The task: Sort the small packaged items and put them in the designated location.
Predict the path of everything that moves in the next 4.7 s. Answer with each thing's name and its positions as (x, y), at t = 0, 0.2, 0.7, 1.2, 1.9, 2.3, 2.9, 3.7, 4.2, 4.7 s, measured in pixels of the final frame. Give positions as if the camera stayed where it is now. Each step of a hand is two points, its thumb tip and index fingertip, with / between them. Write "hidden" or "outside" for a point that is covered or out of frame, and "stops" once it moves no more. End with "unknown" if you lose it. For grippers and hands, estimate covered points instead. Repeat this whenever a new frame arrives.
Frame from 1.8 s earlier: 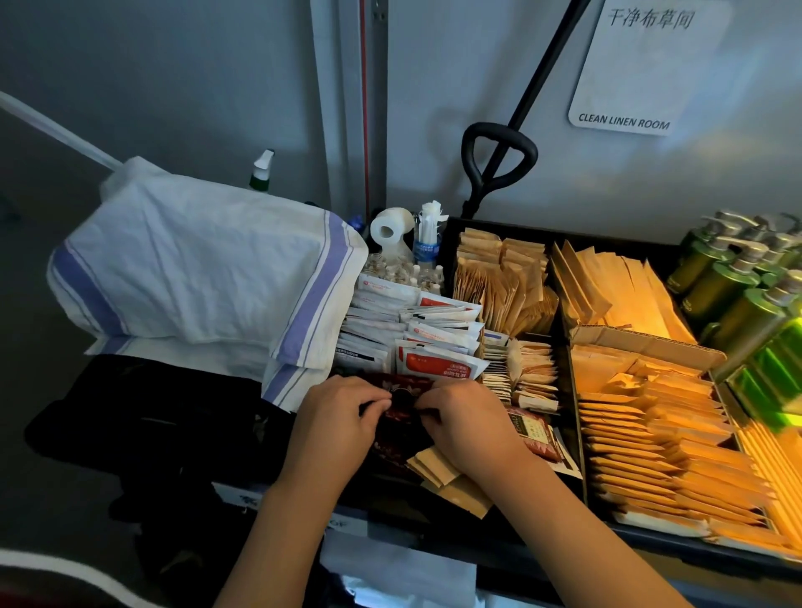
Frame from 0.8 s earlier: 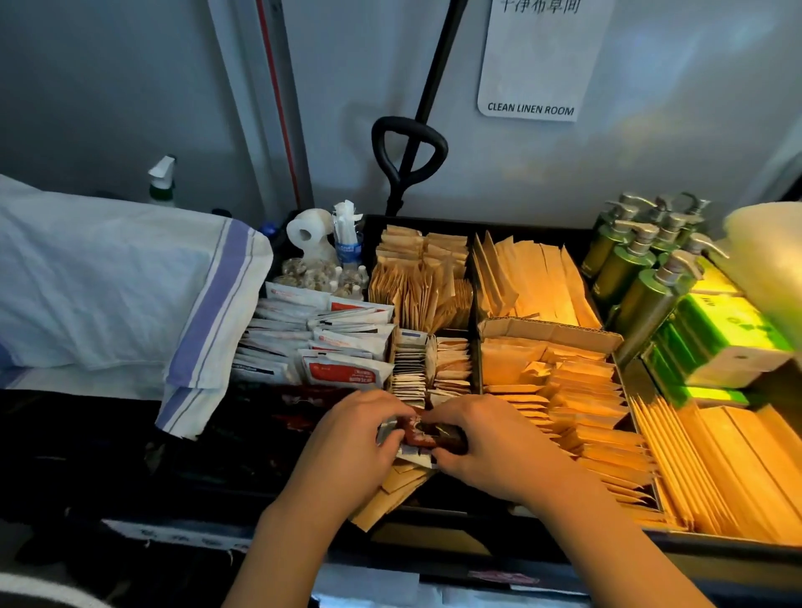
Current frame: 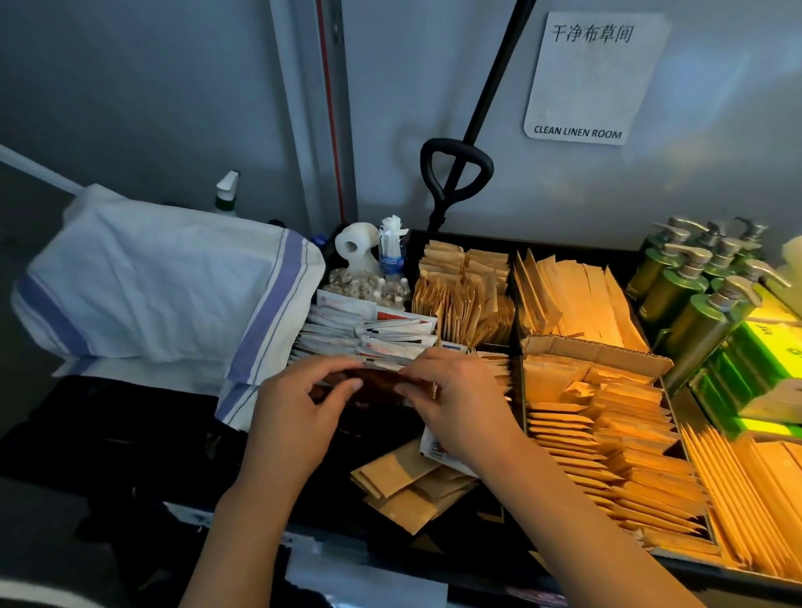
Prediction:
dark red sachet: (377, 381) (360, 381) (354, 397) (353, 398) (356, 400) hidden hidden hidden hidden hidden
dark red sachet: hidden hidden (479, 445) (479, 445) (479, 445) (455, 434) (458, 428) (350, 378) (346, 396) (353, 397)
left hand: (356, 383)/(364, 362) (337, 381)/(346, 364) (336, 399)/(344, 380) (333, 403)/(343, 392) (336, 402)/(343, 393) (386, 412)/(397, 394) (450, 432)/(460, 408) (331, 385)/(332, 352) (336, 398)/(340, 393) (336, 400)/(345, 392)
right hand: (399, 386)/(395, 381) (382, 388)/(374, 381) (372, 405)/(360, 394) (369, 413)/(359, 400) (376, 420)/(366, 402) (450, 452)/(452, 404) (462, 433)/(447, 420) (383, 395)/(370, 384) (371, 403)/(360, 397) (371, 413)/(360, 409)

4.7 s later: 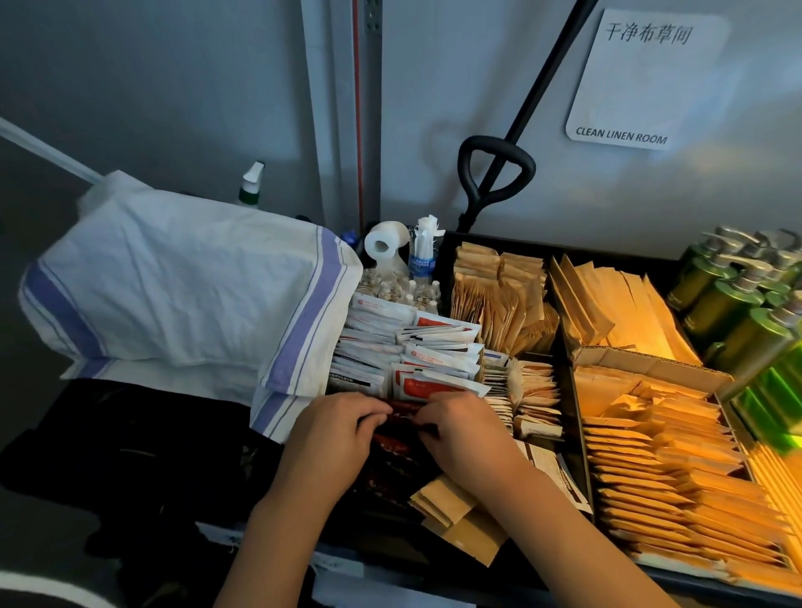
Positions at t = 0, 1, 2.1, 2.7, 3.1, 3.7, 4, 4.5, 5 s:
white coffee sachet: (551, 471) (532, 483) (602, 392) (518, 314) (486, 336) (464, 351) (460, 350) (465, 351) hidden
left hand: (382, 412)/(393, 404) (493, 511)/(475, 465) (497, 395)/(511, 376) (445, 310)/(454, 291) (439, 332)/(447, 322) (431, 345)/(441, 331) (409, 344)/(416, 333) (411, 351)/(418, 339) (465, 421)/(470, 402)
right hand: (419, 427)/(406, 421) (498, 508)/(471, 453) (536, 401)/(536, 367) (499, 319)/(497, 314) (485, 337)/(483, 339) (458, 357)/(461, 360) (466, 355)/(461, 353) (475, 369)/(463, 362) (498, 465)/(474, 423)

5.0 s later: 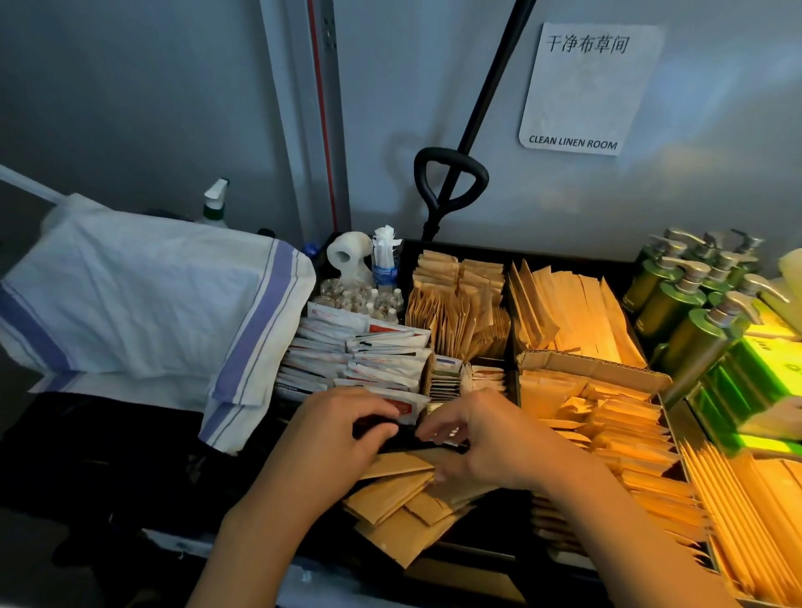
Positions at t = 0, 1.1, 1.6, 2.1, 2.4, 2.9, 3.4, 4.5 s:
bunch of long kraft paper packets: (396, 476) (484, 398) (770, 465) (785, 474) (751, 501) (756, 509) (744, 518) (742, 512)
left hand: (396, 427)/(402, 408) (488, 418)/(503, 378) (739, 452)/(791, 435) (777, 462)/outside (761, 479)/(800, 455) (765, 498)/(793, 494) (756, 506)/(785, 506) (762, 525)/(780, 502)
right hand: (430, 470)/(412, 429) (518, 420)/(487, 391) outside/(793, 458) outside (766, 506)/(780, 509) (800, 521)/(787, 524) (785, 525)/(786, 532) (779, 533)/(775, 527)

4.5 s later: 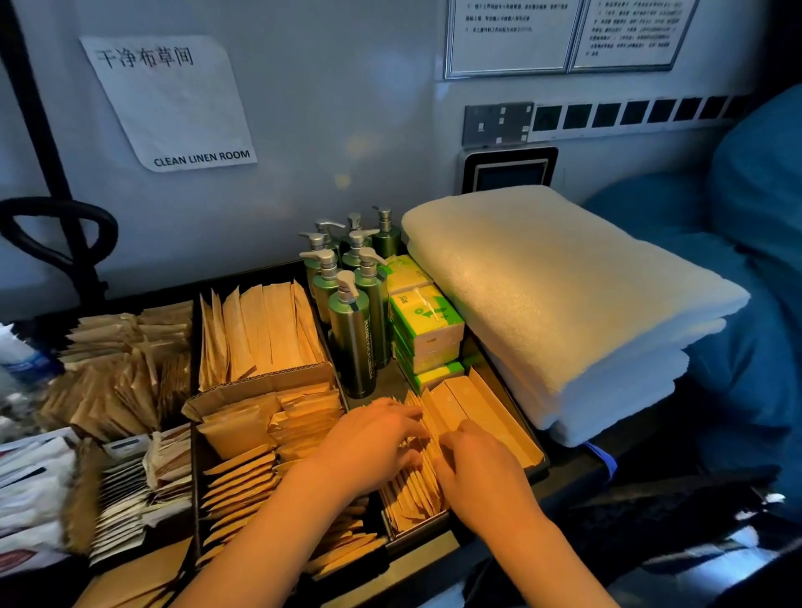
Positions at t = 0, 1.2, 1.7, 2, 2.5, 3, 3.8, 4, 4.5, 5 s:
small kraft paper packet: (140, 577) (105, 593) (110, 573) (137, 494) (218, 432) (222, 435) (210, 444) hidden hidden hidden
left hand: (422, 451)/(435, 422) outside outside/(37, 576) (72, 540)/(74, 499) (185, 439)/(194, 427) (201, 440)/(209, 429) (62, 533)/(71, 522) (58, 568)/(67, 546) outside/(43, 582) (110, 499)/(116, 470)
right hand: (431, 451)/(434, 445) outside/(113, 596) (124, 576)/(112, 575) (148, 511)/(107, 505) (226, 425)/(213, 409) (249, 439)/(236, 434) (197, 465)/(186, 446) (105, 561)/(101, 529) (91, 592)/(88, 589) (180, 453)/(169, 444)

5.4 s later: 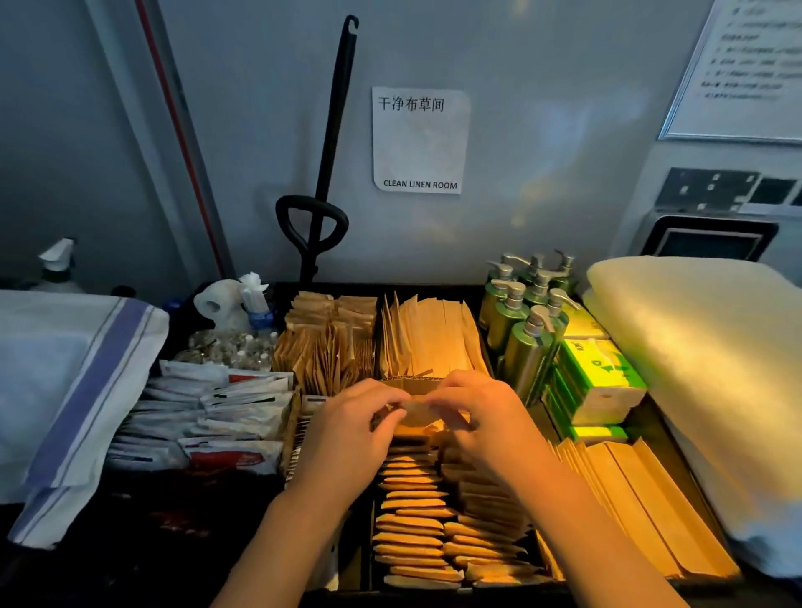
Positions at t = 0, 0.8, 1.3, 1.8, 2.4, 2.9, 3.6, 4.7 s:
small kraft paper packet: (417, 411) (402, 418) hidden hidden hidden hidden hidden hidden
small kraft paper packet: (257, 563) (257, 563) (257, 563) (243, 564) (257, 496) (402, 410) (408, 409) hidden
left hand: (402, 415)/(411, 400) (388, 424)/(392, 421) (336, 428)/(345, 419) (250, 506)/(262, 492) (278, 500)/(283, 477) (384, 408)/(390, 380) (389, 415)/(396, 400) (249, 503)/(256, 489)
right hand: (440, 415)/(418, 405) (433, 432)/(416, 428) (381, 443)/(368, 423) (289, 558)/(275, 536) (306, 491)/(296, 487) (439, 412)/(416, 395) (433, 419)/(416, 417) (325, 561)/(288, 532)

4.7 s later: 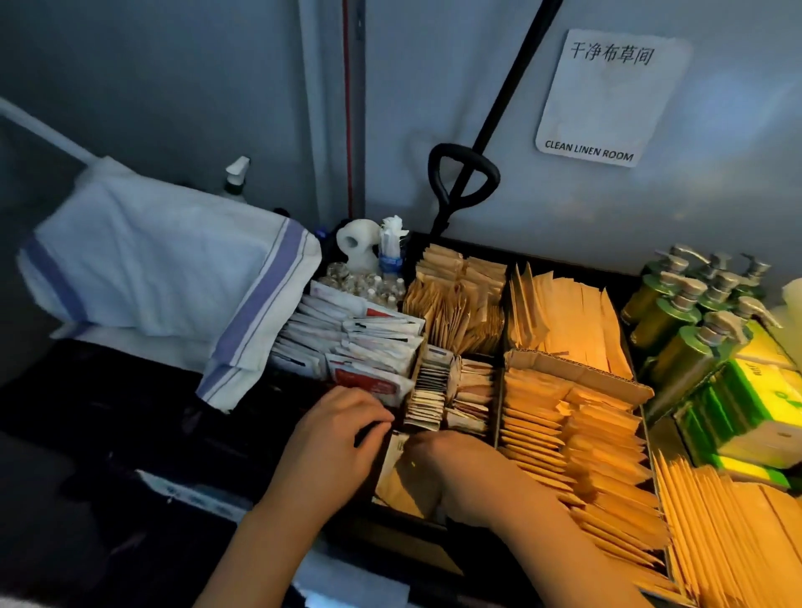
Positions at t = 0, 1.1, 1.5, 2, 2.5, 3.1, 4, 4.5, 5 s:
small kraft paper packet: (410, 479) (545, 365) (536, 383) (520, 389) (521, 392) hidden hidden hidden hidden
white coffee sachet bunched with small beige packets: (392, 466) (392, 466) (392, 466) (392, 466) (392, 466) (392, 466) (410, 455) (425, 417) (427, 401)
left hand: (386, 427)/(393, 417) (541, 366)/(556, 353) (534, 372)/(550, 364) (513, 386)/(525, 382) (513, 382)/(522, 380) (414, 431)/(423, 426) (369, 449)/(399, 438) (397, 413)/(408, 399) (402, 394)/(409, 380)
right hand: (436, 500)/(405, 463) (589, 379)/(578, 368) (578, 386)/(563, 375) (562, 403)/(547, 400) (556, 396)/(539, 382) (468, 475)/(429, 451) (434, 452)/(425, 455) (430, 462)/(421, 405) (443, 421)/(439, 393)

